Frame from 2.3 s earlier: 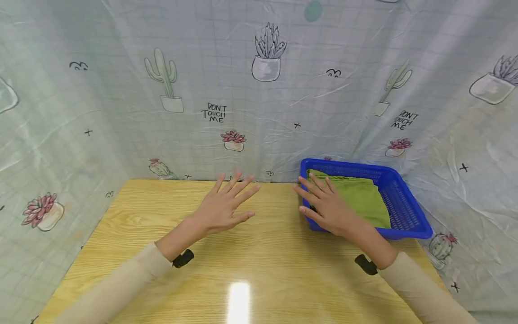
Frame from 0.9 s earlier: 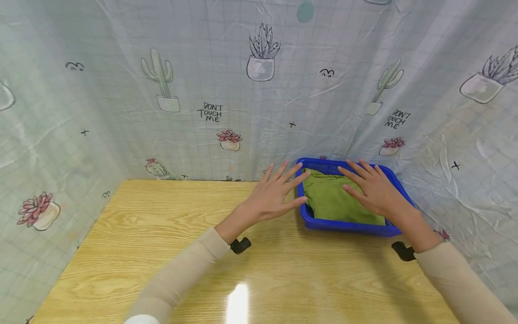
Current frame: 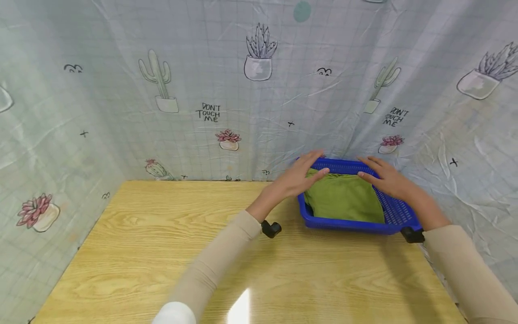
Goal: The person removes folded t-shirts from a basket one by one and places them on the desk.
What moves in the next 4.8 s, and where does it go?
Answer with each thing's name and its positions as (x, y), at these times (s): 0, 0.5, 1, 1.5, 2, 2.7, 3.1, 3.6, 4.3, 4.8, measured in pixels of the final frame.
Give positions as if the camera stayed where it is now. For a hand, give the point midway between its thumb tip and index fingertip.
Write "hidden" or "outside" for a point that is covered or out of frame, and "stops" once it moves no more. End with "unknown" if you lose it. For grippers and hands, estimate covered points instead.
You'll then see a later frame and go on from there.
folded green t-shirt: (343, 198) (343, 198) (343, 198) (348, 197) (348, 196) (348, 196) (348, 195) (347, 194) (347, 195) (351, 190)
left hand: (325, 160) (328, 151) (327, 174) (325, 184) (326, 183) (327, 187) (326, 184) (331, 182) (332, 179) (330, 175)
right hand: (357, 165) (363, 167) (363, 185) (363, 185) (361, 184) (363, 186) (363, 187) (361, 189) (360, 190) (369, 178)

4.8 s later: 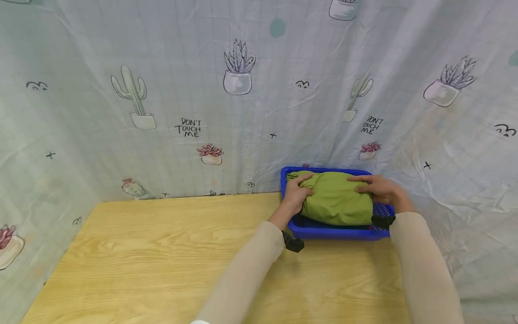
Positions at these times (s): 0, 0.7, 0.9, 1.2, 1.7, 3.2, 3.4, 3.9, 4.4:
folded green t-shirt: (334, 198) (323, 185) (310, 185) (294, 185) (253, 185) (191, 199) (182, 201) (165, 210) (163, 220)
left hand: (314, 183) (298, 165) (286, 163) (271, 167) (231, 176) (169, 199) (160, 201) (142, 205) (141, 212)
right hand: (351, 184) (340, 171) (329, 172) (315, 174) (275, 178) (213, 191) (205, 193) (185, 197) (185, 205)

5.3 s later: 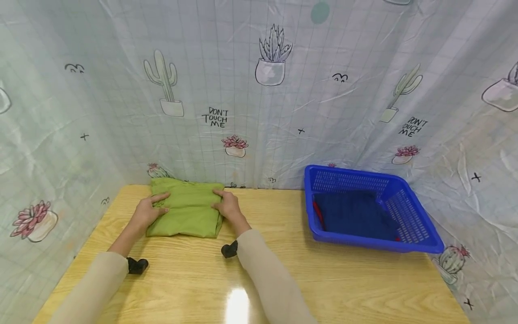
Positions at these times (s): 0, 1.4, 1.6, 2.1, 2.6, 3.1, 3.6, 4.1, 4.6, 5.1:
left hand: (166, 201) (212, 193) (229, 193) (271, 190) (318, 187) (342, 187) (344, 192) (344, 202) (343, 203) (340, 199)
right hand: (210, 197) (266, 194) (282, 193) (318, 192) (339, 180) (365, 167) (374, 184) (371, 209) (374, 207) (375, 199)

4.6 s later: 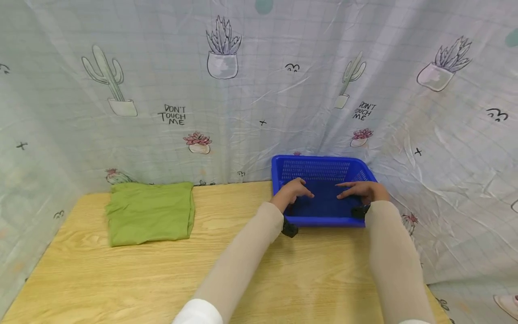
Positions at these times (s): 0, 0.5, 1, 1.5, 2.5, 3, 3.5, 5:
folded navy blue t-shirt: (322, 199) (325, 197) (328, 196) (328, 193) (332, 192) (325, 177) (304, 173) (227, 190)
left hand: (309, 190) (306, 186) (312, 190) (311, 191) (311, 183) (305, 163) (284, 162) (206, 182)
right hand: (337, 191) (337, 183) (335, 180) (332, 181) (337, 180) (333, 161) (316, 159) (243, 174)

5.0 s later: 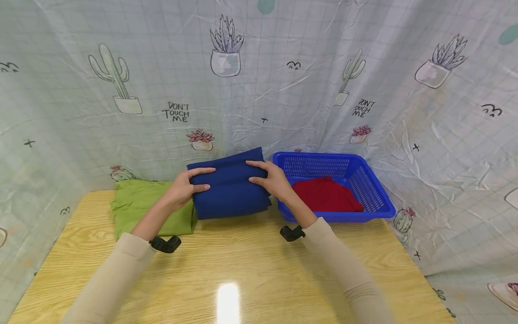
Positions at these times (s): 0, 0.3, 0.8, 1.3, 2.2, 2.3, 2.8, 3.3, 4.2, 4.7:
folded navy blue t-shirt: (231, 185) (223, 191) (222, 201) (226, 197) stops
left hand: (210, 178) (204, 184) (206, 195) (213, 191) (214, 191) (213, 192) (208, 184) (216, 183) (259, 178) (289, 172)
right hand: (246, 170) (238, 176) (237, 188) (242, 186) (242, 187) (241, 187) (238, 186) (248, 182) (301, 170) (316, 165)

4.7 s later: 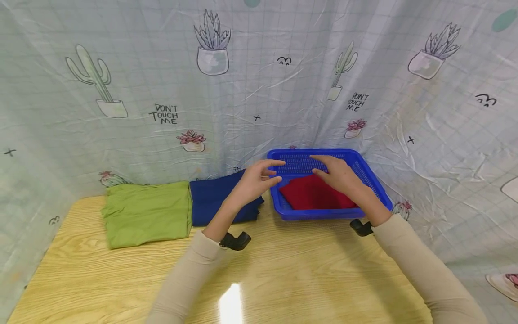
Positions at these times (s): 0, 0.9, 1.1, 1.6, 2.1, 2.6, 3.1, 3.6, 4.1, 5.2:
folded red t-shirt: (316, 193) (316, 193) (316, 193) (316, 193) (317, 191) (316, 190) (318, 187) (318, 169) (303, 166) (239, 196)
left hand: (283, 171) (303, 176) (302, 184) (301, 179) (292, 171) (300, 178) (301, 176) (298, 162) (282, 161) (214, 193)
right hand: (311, 163) (333, 164) (332, 173) (330, 181) (326, 182) (319, 183) (321, 180) (324, 161) (314, 157) (255, 185)

